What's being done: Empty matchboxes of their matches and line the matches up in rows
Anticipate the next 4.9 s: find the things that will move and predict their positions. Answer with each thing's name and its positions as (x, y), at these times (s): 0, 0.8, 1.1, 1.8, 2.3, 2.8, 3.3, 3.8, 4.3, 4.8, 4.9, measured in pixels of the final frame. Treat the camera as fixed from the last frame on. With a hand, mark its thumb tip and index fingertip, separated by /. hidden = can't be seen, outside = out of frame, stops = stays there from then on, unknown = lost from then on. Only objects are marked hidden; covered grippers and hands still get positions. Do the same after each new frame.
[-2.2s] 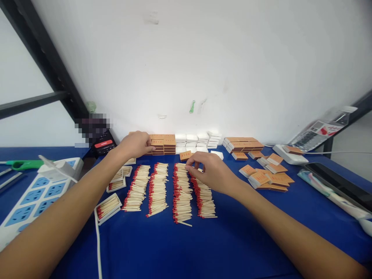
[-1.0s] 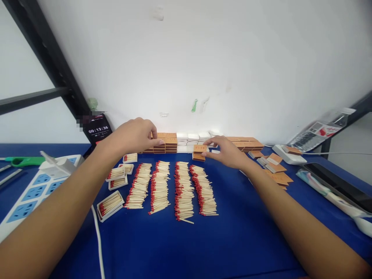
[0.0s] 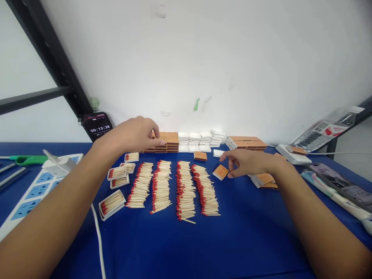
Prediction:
orange matchbox sleeve: (220, 172) (200, 154) (194, 157) (139, 139) (143, 142) (145, 141) (148, 140) stops
orange matchbox sleeve: (201, 156) (200, 158) (194, 161) (140, 143) (144, 146) (145, 145) (149, 145) hidden hidden hidden hidden
left hand: (163, 146)/(156, 142) (164, 154)/(159, 149) (178, 162)/(177, 151) (137, 148)/(133, 143) (141, 151)/(136, 145) (144, 151)/(131, 146) (144, 148)/(136, 146) (147, 147)/(136, 147) (156, 147)/(140, 141) stops
right hand: (229, 177)/(221, 166) (201, 161)/(202, 154) (196, 165)/(195, 155) (197, 162)/(196, 156) (198, 166)/(197, 168) (198, 167)/(198, 169) (199, 167)/(198, 170) (198, 168)/(197, 170) (198, 167)/(198, 170) (196, 161)/(197, 165) (192, 157)/(193, 160)

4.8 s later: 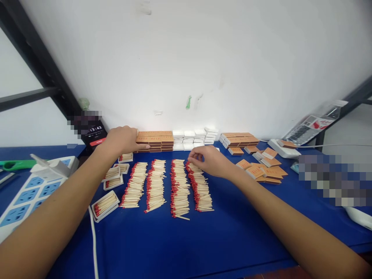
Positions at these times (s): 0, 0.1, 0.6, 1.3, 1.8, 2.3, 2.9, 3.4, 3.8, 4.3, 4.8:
left hand: (152, 148)/(136, 141) (151, 148)/(136, 142) (150, 149)/(135, 142) (151, 150)/(136, 143) (141, 153)/(124, 150) (130, 158)/(121, 153) (135, 158)/(121, 153) (138, 157)/(122, 153) (124, 148)/(116, 144) (137, 149)/(138, 149) (143, 151)/(140, 155)
right hand: (190, 160)/(191, 163) (186, 155)/(187, 158) (169, 146)/(175, 148) (167, 149)/(174, 147) (167, 148)/(176, 148) (168, 150)/(175, 149) (168, 150)/(174, 148) (168, 150)/(175, 148) (185, 144)/(192, 144) (233, 143)/(236, 146) unknown

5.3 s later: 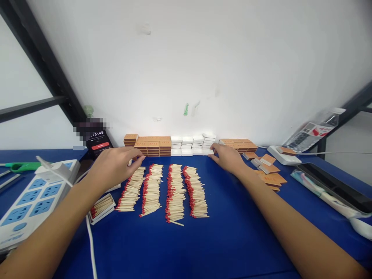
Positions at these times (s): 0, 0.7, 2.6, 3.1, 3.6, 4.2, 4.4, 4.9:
orange matchbox: (251, 155) (251, 155) (251, 155) (251, 155) (251, 155) (250, 156) (250, 156) (232, 160)
left hand: (143, 156)/(140, 159) (119, 185)/(111, 180) (151, 170)/(143, 175) stops
right hand: (211, 154)/(212, 150) (221, 154)/(226, 157) unknown

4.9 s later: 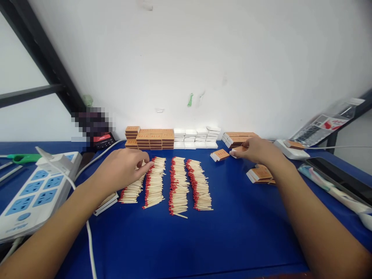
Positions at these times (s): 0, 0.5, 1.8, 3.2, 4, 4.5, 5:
orange matchbox: (220, 155) (220, 155) (220, 155) hidden (220, 150) (190, 165) (182, 162)
orange matchbox: hidden (240, 149) (174, 160) (210, 156) (205, 153) stops
left hand: (151, 163)/(145, 167) (153, 163)/(147, 167) (170, 170)/(169, 157) (162, 152)/(163, 152) (167, 163)/(163, 163) (184, 174)/(184, 166) (182, 168)/(180, 158)
right hand: (231, 152)/(245, 153) (232, 154)/(239, 146) (181, 168)/(182, 164) (212, 150)/(218, 154) (214, 151)/(221, 145) (181, 170)/(190, 161) (188, 160)/(190, 163)

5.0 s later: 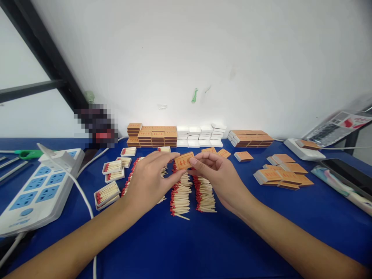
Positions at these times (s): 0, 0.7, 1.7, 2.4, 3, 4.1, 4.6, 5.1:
orange matchbox: (184, 161) (188, 161) (233, 168) hidden hidden (234, 173) stops
orange matchbox: (208, 151) (208, 151) (208, 151) (198, 158) (188, 168) (209, 153) (177, 162) (161, 141)
white tray of matches: hidden (176, 164) (179, 150) stops
left hand: (184, 168)/(182, 157) (184, 171)/(182, 156) (179, 150)/(177, 148) (178, 168)/(177, 154) (186, 180)/(185, 159) (177, 168)/(178, 156) (173, 167)/(171, 157) (157, 148)/(152, 138)
right hand: (190, 159)/(193, 162) (194, 157)/(197, 164) (232, 170)/(251, 174) (196, 167)/(195, 156) (197, 175)/(191, 161) (211, 161)/(204, 150) (188, 161)/(183, 159) (190, 155)/(183, 158)

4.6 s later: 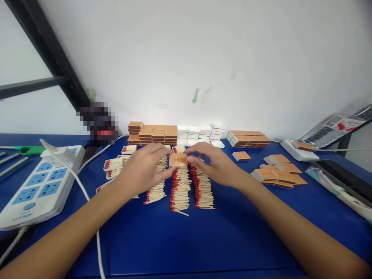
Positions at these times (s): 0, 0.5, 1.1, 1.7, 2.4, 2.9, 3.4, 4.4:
orange matchbox: (241, 156) (241, 156) (241, 156) (241, 156) (241, 156) (241, 156) (242, 156) (181, 159)
orange matchbox: (178, 160) (162, 139) (170, 148) (175, 153) (223, 128) (227, 152) (222, 157) hidden
white tray of matches: hidden hidden hidden hidden (175, 152) (198, 148) stops
left hand: (174, 165)/(172, 155) (158, 146)/(154, 136) (164, 155)/(161, 145) (174, 162)/(169, 150) (181, 158)/(175, 147) (201, 151)/(199, 145) (189, 154)/(186, 154) (179, 167)/(178, 155)
right hand: (189, 159)/(183, 157) (190, 153)/(183, 156) (189, 155)/(182, 158) (181, 150)/(183, 156) (223, 130)/(228, 137) (230, 153)/(240, 158) (246, 162)/(240, 154) (189, 164)/(191, 161)

